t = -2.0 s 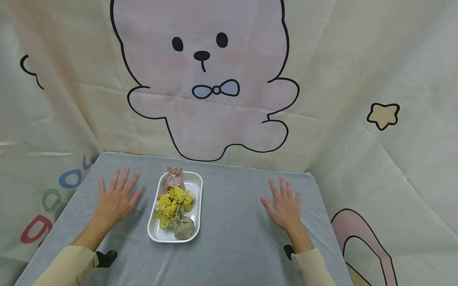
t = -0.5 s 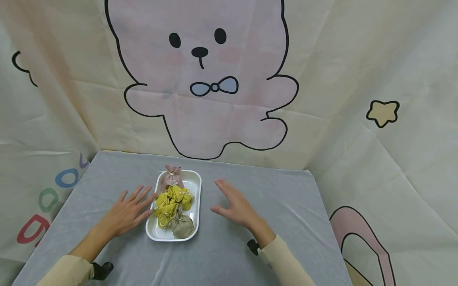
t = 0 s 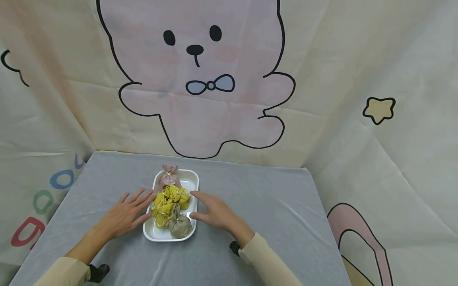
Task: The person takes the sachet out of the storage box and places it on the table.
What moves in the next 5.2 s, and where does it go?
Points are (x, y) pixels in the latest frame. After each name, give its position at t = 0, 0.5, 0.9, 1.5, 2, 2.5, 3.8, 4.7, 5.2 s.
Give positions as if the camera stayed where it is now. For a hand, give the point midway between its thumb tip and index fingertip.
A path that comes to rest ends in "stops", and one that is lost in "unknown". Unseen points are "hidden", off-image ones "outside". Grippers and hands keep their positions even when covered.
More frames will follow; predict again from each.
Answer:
grey-beige drawstring sachet: (180, 225) (180, 225) (180, 225) (178, 226) (178, 225) (179, 225) (182, 215) (214, 190) (223, 189)
right hand: (192, 204) (177, 212) (174, 215) (174, 215) (177, 216) (179, 214) (182, 204) (220, 180) (230, 180)

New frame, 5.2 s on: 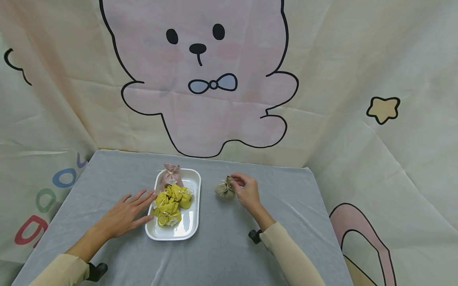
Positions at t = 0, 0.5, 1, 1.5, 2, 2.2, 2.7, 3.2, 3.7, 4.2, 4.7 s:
right hand: (233, 180) (233, 188) (232, 185) (215, 181) (189, 186) (185, 189) (180, 193) (177, 194) (179, 193) (186, 191) (191, 185)

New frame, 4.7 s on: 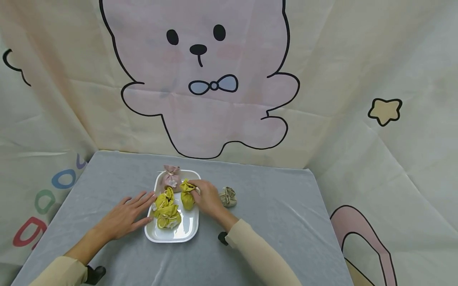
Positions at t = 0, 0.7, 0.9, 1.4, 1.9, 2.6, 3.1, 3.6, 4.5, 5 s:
yellow drawstring sachet: (188, 195) (206, 186) (215, 184) (232, 177) (244, 180) (243, 193) (243, 192) (240, 190) stops
right hand: (191, 187) (212, 178) (221, 176) (241, 170) (254, 174) (249, 187) (249, 186) (246, 182) (195, 192) (179, 207)

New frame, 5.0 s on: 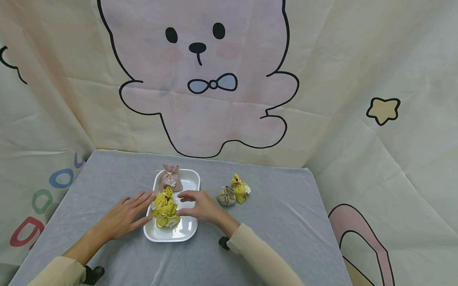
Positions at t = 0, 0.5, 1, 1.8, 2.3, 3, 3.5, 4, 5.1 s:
yellow drawstring sachet: (167, 217) (167, 217) (166, 218) (172, 214) (190, 202) (218, 206) (222, 213) (223, 213) (226, 209)
right hand: (178, 207) (172, 214) (169, 216) (178, 210) (198, 196) (226, 202) (230, 207) (229, 203) (185, 191)

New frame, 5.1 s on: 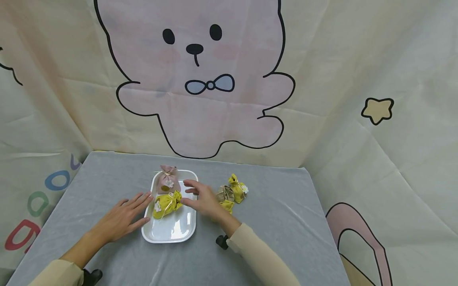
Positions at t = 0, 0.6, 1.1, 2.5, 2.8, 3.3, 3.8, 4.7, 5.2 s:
yellow drawstring sachet: (167, 204) (167, 204) (164, 205) (163, 205) (166, 204) (168, 199) (176, 195) (208, 192) (222, 191)
right hand: (183, 192) (176, 197) (172, 200) (165, 199) (168, 197) (170, 193) (181, 189) (217, 186) (235, 183)

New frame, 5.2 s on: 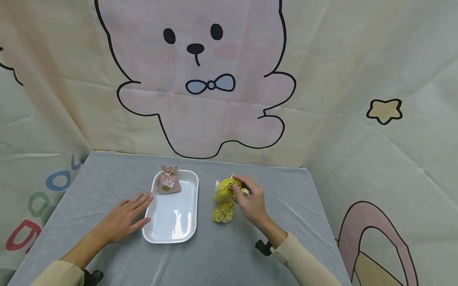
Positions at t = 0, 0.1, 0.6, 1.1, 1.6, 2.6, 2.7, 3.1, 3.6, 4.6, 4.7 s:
yellow drawstring sachet: (226, 191) (225, 192) (237, 188) (242, 192) (240, 204) (243, 201) stops
right hand: (236, 183) (239, 183) (252, 183) (254, 188) (250, 196) (245, 185) (243, 182) (228, 170) (204, 165) (177, 167) (175, 167)

